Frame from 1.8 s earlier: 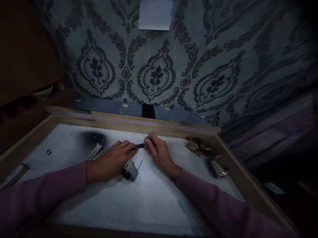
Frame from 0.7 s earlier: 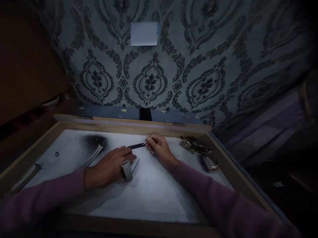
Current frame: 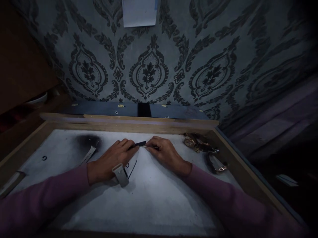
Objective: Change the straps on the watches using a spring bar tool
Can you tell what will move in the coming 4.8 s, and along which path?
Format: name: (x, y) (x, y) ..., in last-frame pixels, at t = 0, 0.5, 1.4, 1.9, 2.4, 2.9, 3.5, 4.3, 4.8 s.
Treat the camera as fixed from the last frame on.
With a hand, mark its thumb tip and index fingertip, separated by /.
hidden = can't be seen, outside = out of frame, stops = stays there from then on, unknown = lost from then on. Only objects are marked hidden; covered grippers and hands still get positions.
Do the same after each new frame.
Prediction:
smartwatch with gray strap: (121, 175) (122, 176) (122, 176) (122, 176) (122, 176) (121, 176) (121, 174) (135, 179) (138, 181)
thin metal spring bar tool: (147, 147) (145, 148) (144, 148) (144, 148) (143, 148) (142, 149) (142, 147) (144, 160) (143, 157)
left hand: (132, 159)/(141, 153) (129, 158)/(142, 151) (130, 153)/(142, 152) (131, 153)/(141, 149) (129, 152)/(141, 147) (130, 154)/(142, 149) (122, 172)/(124, 174) (128, 191)/(147, 189) (136, 209)/(154, 186)
right hand: (147, 147)/(146, 149) (148, 148)/(146, 151) (146, 147)/(145, 152) (145, 147)/(144, 153) (146, 148)/(144, 151) (145, 148)/(143, 152) (144, 148)/(144, 150) (143, 161)/(146, 166) (144, 159)/(146, 163)

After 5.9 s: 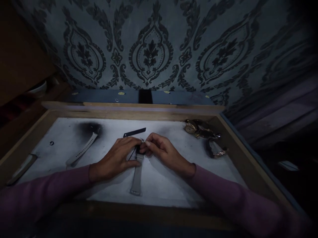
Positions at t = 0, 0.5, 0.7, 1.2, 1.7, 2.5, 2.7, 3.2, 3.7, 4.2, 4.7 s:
thin metal spring bar tool: (144, 141) (151, 138) (146, 137) (146, 144) (145, 145) (150, 137) (151, 138) (151, 144) (149, 148) stops
right hand: (144, 142)/(146, 146) (151, 139)/(150, 137) (151, 139)/(149, 137) (141, 154)/(142, 149) (140, 154)/(143, 150) (153, 135)/(150, 136) (153, 133)/(150, 136) (148, 144)/(151, 146) (150, 149)/(153, 155) stops

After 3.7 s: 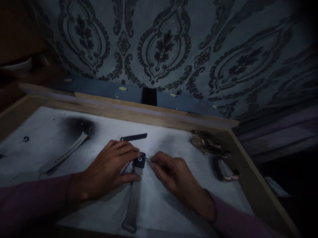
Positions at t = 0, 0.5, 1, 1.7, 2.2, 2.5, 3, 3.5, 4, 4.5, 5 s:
right hand: (150, 163)/(153, 170) (150, 162)/(153, 171) (152, 161)/(153, 170) (152, 159)/(151, 167) (153, 157)/(152, 166) (155, 155)/(157, 168) (152, 156)/(152, 166) (151, 156)/(150, 163) stops

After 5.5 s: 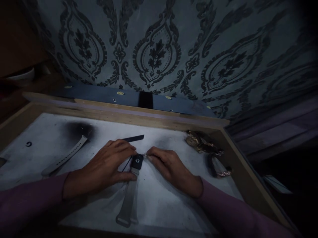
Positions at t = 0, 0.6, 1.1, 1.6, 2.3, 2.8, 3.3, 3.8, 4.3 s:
thin metal spring bar tool: (146, 156) (146, 157) (146, 156) (149, 149) (147, 149) (148, 148) (150, 145) (148, 149) (150, 158)
left hand: (137, 179)/(138, 155) (136, 179)/(139, 157) (136, 179)/(140, 157) (137, 179)/(140, 158) (134, 180)/(142, 159) (135, 182)/(145, 157) (136, 181)/(144, 157) (136, 182)/(141, 159) (136, 183)/(140, 159)
right hand: (148, 155)/(147, 162) (148, 157)/(145, 162) (147, 156)/(144, 161) (150, 148)/(149, 155) (147, 150)/(146, 156) (147, 146)/(150, 147) (148, 143)/(148, 145) (150, 143)/(150, 147) (147, 154)/(148, 161)

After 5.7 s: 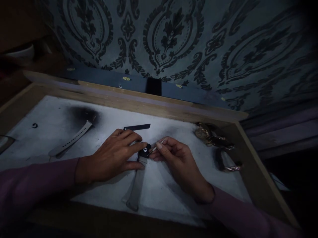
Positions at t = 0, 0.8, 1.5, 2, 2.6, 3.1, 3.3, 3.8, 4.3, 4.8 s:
thin metal spring bar tool: (157, 146) (156, 148) (151, 155) (149, 155) (155, 147) (154, 147) (154, 147) (150, 148) (148, 158) (153, 145)
right hand: (154, 142)/(156, 149) (154, 144)/(154, 150) (152, 155)/(147, 156) (152, 155)/(147, 157) (151, 145)/(151, 152) (151, 144)/(150, 150) (150, 144)/(150, 151) (151, 148)/(149, 152) (147, 158)/(140, 159) (150, 143)/(149, 150)

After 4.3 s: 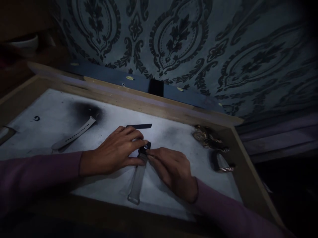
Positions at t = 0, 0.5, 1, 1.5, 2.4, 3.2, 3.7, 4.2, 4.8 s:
smartwatch with gray strap: (140, 170) (140, 171) (141, 171) (140, 171) (140, 171) (140, 171) (140, 171) (141, 171) (148, 150)
thin metal spring bar tool: (151, 155) (156, 143) (155, 144) (158, 152) (154, 146) (154, 148) (151, 150) (156, 151) hidden
left hand: (144, 163)/(148, 145) (145, 163)/(148, 145) (144, 163)/(149, 145) (145, 163)/(149, 145) (146, 163)/(147, 146) (145, 163)/(147, 146) (147, 163)/(148, 146) (146, 163)/(148, 145) (136, 147)/(149, 145)
right hand: (150, 156)/(143, 156) (153, 141)/(152, 148) (153, 142)/(152, 148) (157, 146)/(159, 155) (152, 147)/(151, 151) (151, 148)/(150, 153) (150, 150)/(147, 153) (157, 147)/(155, 152) (161, 152)/(169, 157)

